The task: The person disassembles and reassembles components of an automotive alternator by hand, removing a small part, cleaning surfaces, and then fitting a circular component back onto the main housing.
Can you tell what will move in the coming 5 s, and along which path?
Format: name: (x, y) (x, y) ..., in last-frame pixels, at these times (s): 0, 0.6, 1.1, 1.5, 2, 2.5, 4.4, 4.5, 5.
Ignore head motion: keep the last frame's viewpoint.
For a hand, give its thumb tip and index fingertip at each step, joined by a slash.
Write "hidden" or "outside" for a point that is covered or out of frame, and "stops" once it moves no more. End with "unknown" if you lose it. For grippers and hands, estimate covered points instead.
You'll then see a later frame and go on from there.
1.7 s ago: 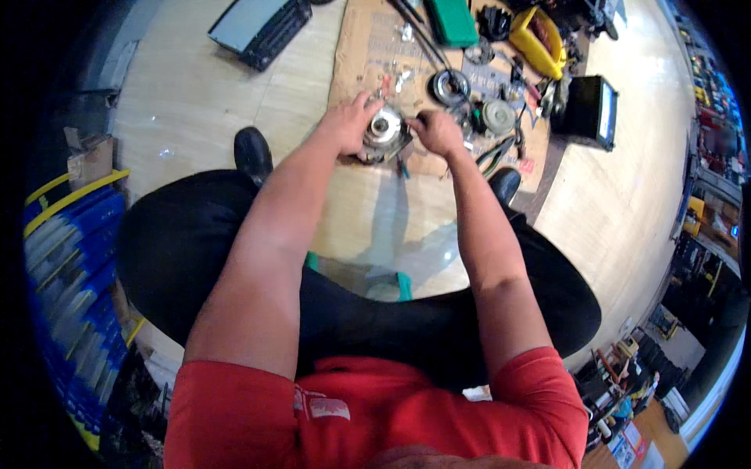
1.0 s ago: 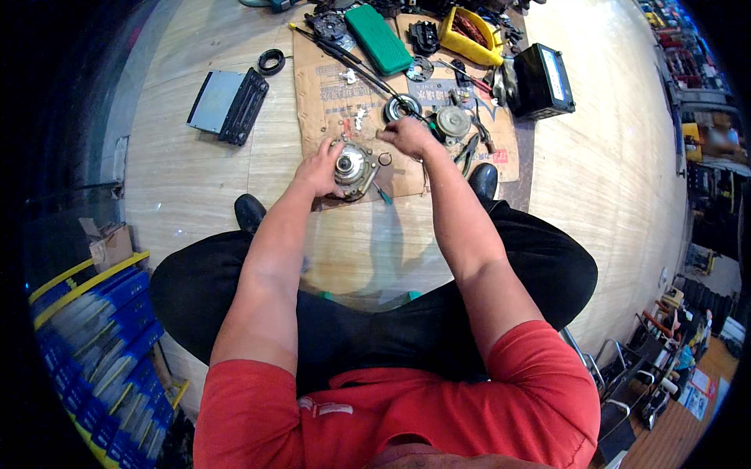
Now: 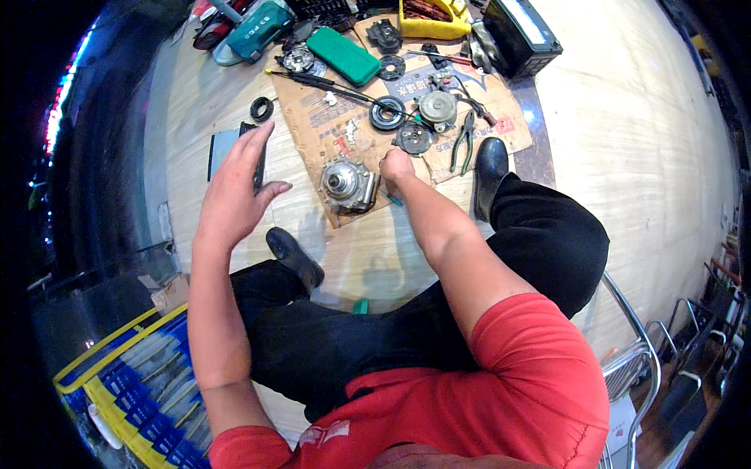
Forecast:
black round clutch pulley: (387, 113) (388, 112) (376, 108) (329, 111) (292, 107) (271, 113) stops
left hand: (282, 190)/(272, 126) (286, 193)/(284, 137) (281, 187)/(277, 141) (282, 176)/(276, 132) (277, 134)/(255, 104) (257, 127)/(244, 109) stops
right hand: (384, 161)/(388, 162) (388, 125)/(391, 124) (374, 116)/(385, 117) (352, 109)/(346, 115) (328, 103)/(316, 108) (306, 106)/(296, 112) (301, 103)/(286, 107) stops

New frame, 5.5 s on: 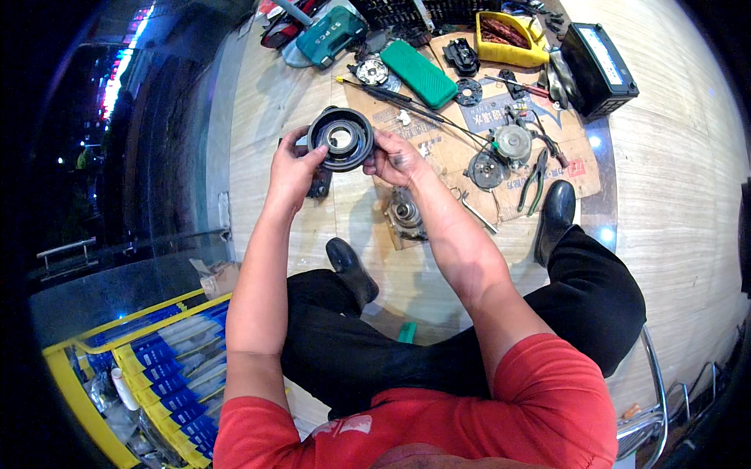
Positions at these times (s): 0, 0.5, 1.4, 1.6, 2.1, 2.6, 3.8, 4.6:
black round clutch pulley: (340, 138) (345, 140) (400, 208) (403, 210) (401, 212) (402, 211) (402, 210) (386, 191)
left hand: (325, 147)/(311, 130) (330, 150)/(315, 130) (390, 213)/(379, 199) (392, 215)/(382, 200) (387, 216)/(383, 200) (388, 216)/(386, 197) (388, 214)/(388, 196) (372, 199)/(364, 176)
right hand: (377, 129)/(362, 136) (379, 132)/(373, 141) (409, 195)/(424, 203) (414, 199)/(430, 207) (413, 203)/(431, 210) (414, 201)/(432, 211) (414, 201)/(434, 209) (408, 181)/(415, 190)

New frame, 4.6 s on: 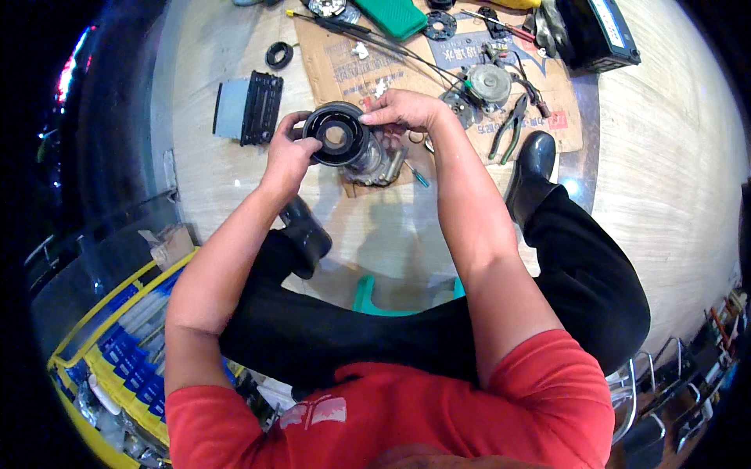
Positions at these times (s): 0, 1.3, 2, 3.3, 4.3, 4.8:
black round clutch pulley: (336, 134) (309, 103) (308, 104) (248, 105) (258, 94) (260, 90)
left hand: (318, 144)/(309, 116) (285, 107)/(276, 92) (286, 109)/(275, 96) (187, 123)/(274, 104) (201, 104)/(286, 99) (212, 98)/(289, 95)
right hand: (361, 121)/(371, 131) (341, 76)/(345, 103) (339, 76)/(343, 104) (278, 53)/(279, 78) (293, 47)/(288, 66) (285, 42)/(293, 68)

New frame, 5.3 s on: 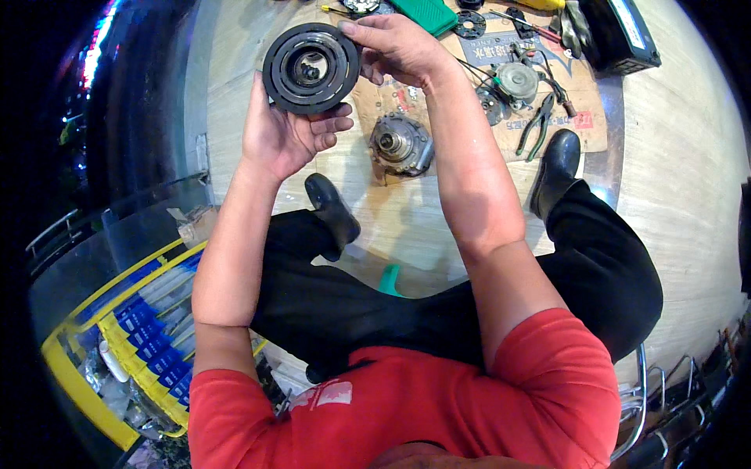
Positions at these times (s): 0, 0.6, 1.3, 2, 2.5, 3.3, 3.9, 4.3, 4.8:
black round clutch pulley: (311, 68) (307, 72) (315, 71) (319, 69) (330, 90) (343, 102) (347, 105) (368, 129) (355, 122)
left hand: (258, 73)/(334, 76) (257, 76)/(332, 77) (263, 76)/(336, 76) (326, 101)/(295, 71) (340, 125)/(293, 78) (348, 136)/(310, 85) (350, 137)/(317, 87) (364, 159)/(340, 105) (349, 152)/(332, 103)
right hand: (341, 28)/(342, 47) (337, 32)/(341, 54) (346, 32)/(344, 48) (368, 49)/(348, 43) (361, 74)/(349, 60) (370, 81)/(361, 75) (369, 88)/(361, 74) (382, 114)/(381, 106) (360, 109)/(368, 107)

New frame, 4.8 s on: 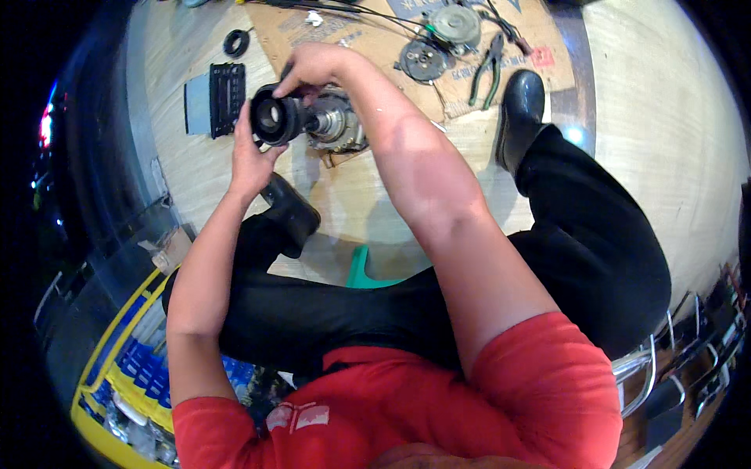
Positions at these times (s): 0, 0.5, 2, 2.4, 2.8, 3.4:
black round clutch pulley: (276, 115) (265, 123) (265, 126) (266, 128) (270, 128) (277, 128)
left hand: (279, 147)/(247, 103) (280, 130)/(244, 104) (284, 132)/(246, 109) (286, 136)/(247, 110) (288, 139)/(247, 107) (294, 145)/(256, 107)
right hand: (276, 100)/(287, 94) (256, 91)/(273, 93) (279, 65)/(292, 94) (279, 64)/(290, 94) (286, 58)/(293, 89) (288, 60)/(294, 91)

